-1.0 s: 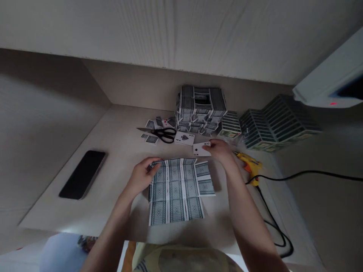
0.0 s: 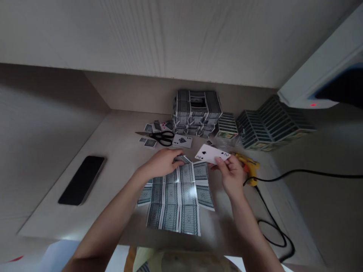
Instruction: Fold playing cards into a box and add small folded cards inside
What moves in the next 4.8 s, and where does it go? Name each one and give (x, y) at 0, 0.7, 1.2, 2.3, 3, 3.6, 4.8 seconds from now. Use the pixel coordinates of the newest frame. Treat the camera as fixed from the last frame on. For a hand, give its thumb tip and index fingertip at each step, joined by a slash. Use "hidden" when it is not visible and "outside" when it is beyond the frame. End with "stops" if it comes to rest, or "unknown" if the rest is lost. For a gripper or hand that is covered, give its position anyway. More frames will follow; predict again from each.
woven playing-card box panel: (175, 196) (172, 192) (171, 191) (171, 194) (175, 188) (182, 183) (186, 194)
two of spades card: (213, 156) (201, 155) (195, 156) (194, 160) (192, 155) (183, 152) hidden
left hand: (183, 163)/(185, 160) (179, 160)/(181, 154) (180, 161)/(182, 156) (184, 164)/(183, 161) (184, 158)/(183, 157) (176, 152)/(178, 152) (186, 156)/(181, 157)
right hand: (219, 158)/(220, 155) (205, 158)/(207, 160) (205, 157)/(201, 158) (200, 158)/(197, 163) (194, 155)/(193, 160) (186, 155)/(181, 154) (184, 160)/(182, 161)

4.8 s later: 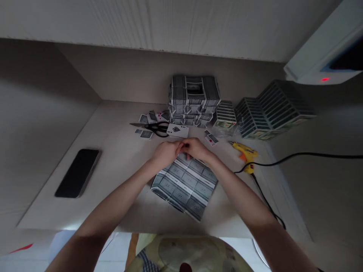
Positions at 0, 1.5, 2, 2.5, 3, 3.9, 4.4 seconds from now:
woven playing-card box panel: (184, 184) (177, 188) (177, 189) stops
left hand: (182, 146)/(179, 148) (176, 159)/(180, 153) (176, 149)/(176, 146) (177, 156)/(178, 152) (179, 157)/(181, 153) (179, 162)/(183, 156) (177, 162)/(179, 155)
right hand: (181, 150)/(180, 151) (189, 157)/(192, 147) (188, 154)/(188, 152) (188, 153)/(188, 153) (189, 149)/(189, 152) (187, 147)/(193, 150) (187, 142)/(192, 147)

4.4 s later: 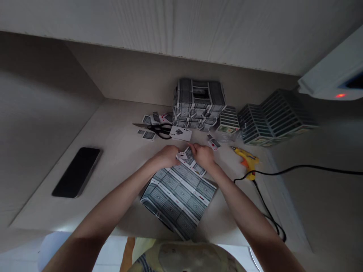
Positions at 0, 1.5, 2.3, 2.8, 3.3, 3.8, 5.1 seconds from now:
left hand: (179, 165)/(181, 158) (181, 152)/(179, 157) (185, 154)/(184, 156) (180, 159)/(184, 160) (182, 160)/(181, 164) (180, 156)/(183, 158) (180, 160)/(180, 162)
right hand: (190, 146)/(194, 150) (193, 153)/(192, 152) (196, 151)/(191, 157) (192, 157)/(188, 161) (188, 159)/(187, 166) (190, 157)/(188, 163) (188, 163)/(186, 163)

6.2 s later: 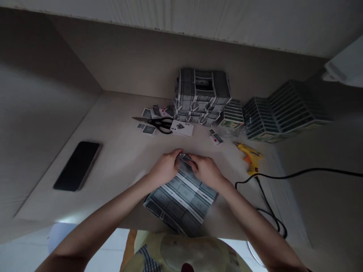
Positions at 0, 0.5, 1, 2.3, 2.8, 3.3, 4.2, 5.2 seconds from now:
woven playing-card box panel: (181, 194) (180, 194) (186, 185) (183, 184) (177, 177) (176, 179) stops
ace of spades card: (182, 128) (182, 128) (182, 128) (182, 128) (182, 128) (182, 127) (182, 129) (200, 148)
left hand: (179, 159)/(184, 152) (177, 161)/(186, 154) (181, 167)/(188, 157) (183, 155)/(189, 144) (160, 151)/(165, 146) (157, 154)/(160, 149) (158, 153)/(160, 149) (178, 155)/(183, 147)
right hand: (189, 162)/(185, 158) (189, 161)/(182, 157) (193, 154)/(186, 152) (210, 153)/(210, 149) (203, 140)/(200, 137) (181, 136)/(188, 125) (184, 137)/(188, 126) (202, 153)/(201, 152)

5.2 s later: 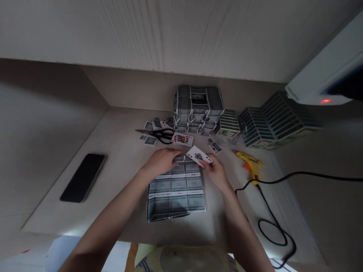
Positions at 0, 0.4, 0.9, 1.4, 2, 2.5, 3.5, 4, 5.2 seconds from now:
woven playing-card box panel: (176, 190) (174, 190) (175, 191) (176, 190) (174, 190) (177, 194) (178, 195) (179, 196) (175, 198)
ace of spades card: (199, 156) (196, 161) (191, 160) (188, 159) (180, 159) (187, 160) hidden hidden (177, 161)
left hand: (178, 164)/(183, 156) (181, 161)/(181, 163) (182, 162)/(182, 160) (179, 162)/(180, 161) (170, 160)/(173, 160) (182, 162)/(180, 163) (181, 165)/(182, 166) (183, 164)/(184, 164) (179, 166)/(182, 164)
right hand: (201, 161)/(200, 160) (200, 163)/(199, 162) (197, 161)/(196, 166) (191, 159)/(193, 165) (190, 160)/(190, 165) (187, 160)/(187, 163) (176, 179)/(180, 159) (189, 164)/(185, 164) (188, 168)/(189, 164)

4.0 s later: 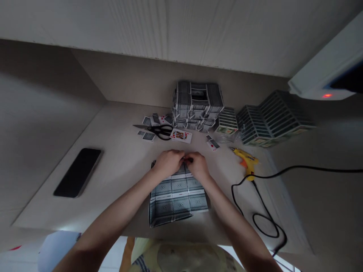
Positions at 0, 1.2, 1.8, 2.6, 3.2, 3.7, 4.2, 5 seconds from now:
ace of spades card: hidden (175, 157) (181, 154) (180, 154) (181, 156) (186, 155) (184, 153) hidden
left hand: (182, 160)/(182, 160) (177, 161)/(180, 160) (177, 155)/(179, 154) (176, 154)/(179, 155) (177, 155)/(180, 157) (180, 156)/(181, 159) (174, 158)/(182, 157) (178, 160)/(180, 163)

